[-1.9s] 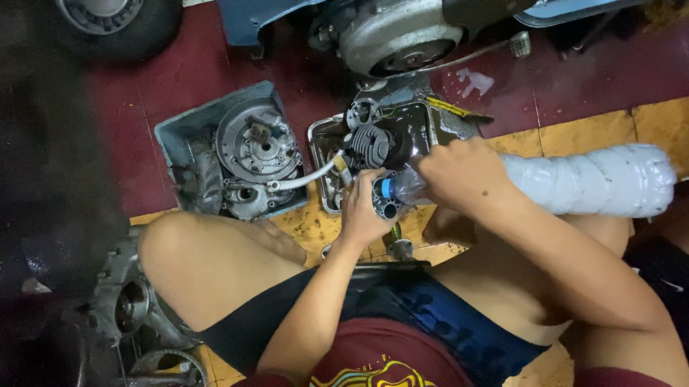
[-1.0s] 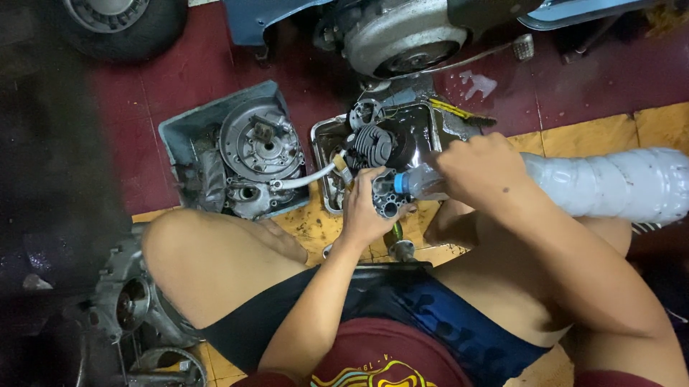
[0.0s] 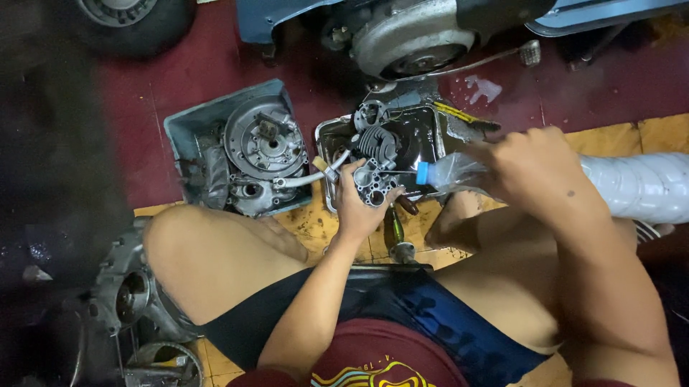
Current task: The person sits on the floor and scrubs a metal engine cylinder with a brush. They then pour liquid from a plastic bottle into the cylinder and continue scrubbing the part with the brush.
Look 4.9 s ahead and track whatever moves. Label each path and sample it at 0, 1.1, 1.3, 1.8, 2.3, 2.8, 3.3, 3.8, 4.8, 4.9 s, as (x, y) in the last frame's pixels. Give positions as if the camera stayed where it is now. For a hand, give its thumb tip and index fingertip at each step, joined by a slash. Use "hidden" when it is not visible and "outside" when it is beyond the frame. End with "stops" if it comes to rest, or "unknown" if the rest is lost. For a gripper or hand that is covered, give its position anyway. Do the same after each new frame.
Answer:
clear plastic bottle with blue cap: (601, 185) (546, 180) (547, 178) (551, 181) (549, 183) (538, 170) (540, 168) (541, 171) (552, 175) (551, 176)
small silver engine part with round bores: (375, 184) (389, 196) (389, 196) (392, 198) (394, 199) (388, 195) stops
left hand: (399, 190)/(363, 162) (411, 208)/(386, 170) (410, 207)/(385, 170) (414, 209)/(388, 172) (412, 208)/(390, 172) (412, 204)/(381, 167) stops
right hand: (478, 176)/(477, 154) (453, 178)/(457, 176) (457, 176)/(459, 179) (462, 180)/(462, 178) (446, 193)/(455, 179) (438, 184)/(431, 156) (445, 181)/(434, 156) (441, 183)/(436, 162) (450, 179)/(459, 168) (453, 186)/(456, 168)

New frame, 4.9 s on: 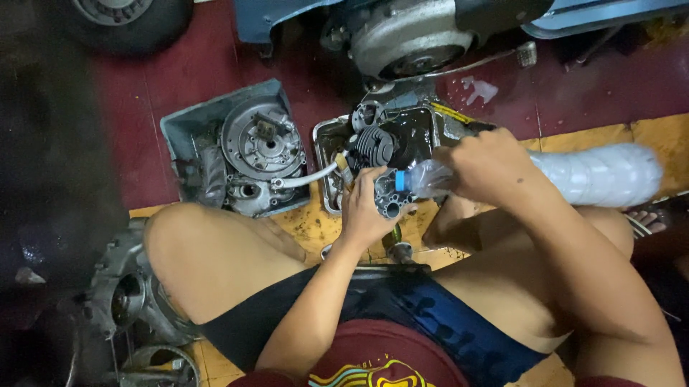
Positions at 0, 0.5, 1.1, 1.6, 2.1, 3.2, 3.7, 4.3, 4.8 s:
right hand: (452, 186)/(455, 168) (460, 180)/(462, 172) (452, 184)/(460, 173) (458, 184)/(460, 172) (452, 187)/(453, 169) (454, 180)/(448, 165) (466, 180)/(467, 174) (463, 179)/(457, 169) (459, 180)/(460, 170)

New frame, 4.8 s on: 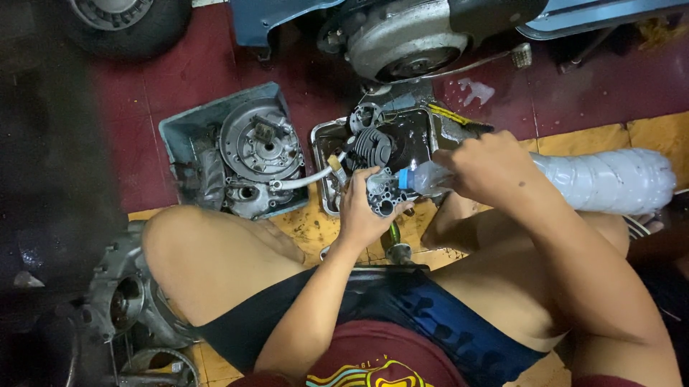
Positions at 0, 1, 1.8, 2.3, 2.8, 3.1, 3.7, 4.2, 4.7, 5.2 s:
clear plastic bottle with blue cap: (554, 180) (555, 181) (554, 180) (513, 182) (503, 163) (511, 164) stops
small silver engine part with round bores: (384, 192) (383, 193) (384, 192) (383, 191) (400, 191) (405, 193) (412, 218) (366, 201) (356, 198) (380, 202)
brush with orange handle: (338, 169) (338, 169) (338, 169) (338, 169) (338, 169) (338, 169) (338, 169) (327, 183) (428, 107) (409, 167)
left hand: (408, 204)/(377, 169) (409, 204)/(377, 169) (410, 205)/(376, 170) (409, 205)/(374, 169) (426, 202)/(393, 169) (431, 207)/(397, 169) (437, 243)/(411, 191) (391, 214)/(359, 179) (385, 207)/(348, 177) (407, 215)/(373, 176)
right hand: (456, 180)/(456, 170) (458, 179)/(441, 159) (453, 184)/(456, 171) (476, 172)/(469, 153) (517, 167)/(527, 149) (523, 169)/(545, 151) (416, 229)/(406, 197) (394, 216)/(389, 217) (427, 120)/(434, 125) (422, 160)/(419, 151)

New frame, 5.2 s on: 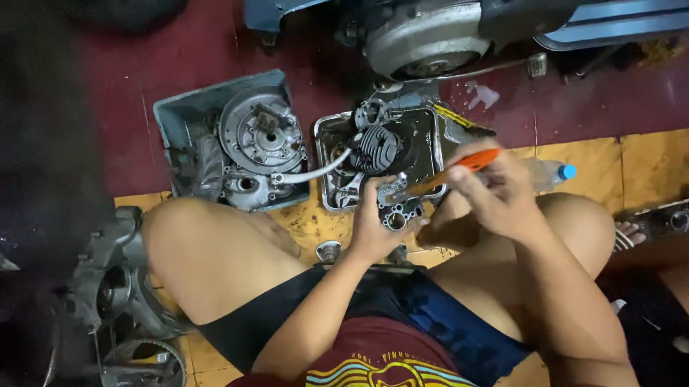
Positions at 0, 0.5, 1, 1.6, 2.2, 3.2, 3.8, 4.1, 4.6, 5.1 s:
brush with orange handle: (444, 176) (446, 192) (449, 196) (433, 200) stops
right hand: (450, 167)/(446, 157) (432, 202)/(431, 189) (436, 200)/(432, 189) (428, 210)/(426, 194) (425, 210)/(422, 194) (421, 208)/(426, 200) (421, 207)/(414, 191) (422, 207)/(420, 195) stops

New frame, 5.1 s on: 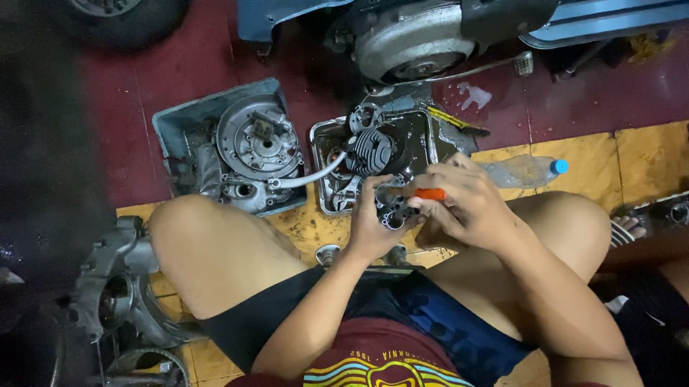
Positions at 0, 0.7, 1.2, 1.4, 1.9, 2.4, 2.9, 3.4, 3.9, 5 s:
brush with orange handle: (413, 193) (410, 198) (413, 195) (411, 196) (427, 184) (424, 191) (435, 186) (429, 188) (414, 195) (414, 194)
right hand: (414, 203)/(411, 193) (408, 209)/(410, 202) (411, 206)/(412, 196) (409, 207)/(407, 195) (425, 192)/(426, 180) (419, 194)/(420, 190) (433, 188)/(434, 182) (428, 191)/(426, 182) (412, 205)/(409, 193) (415, 204)/(412, 190)

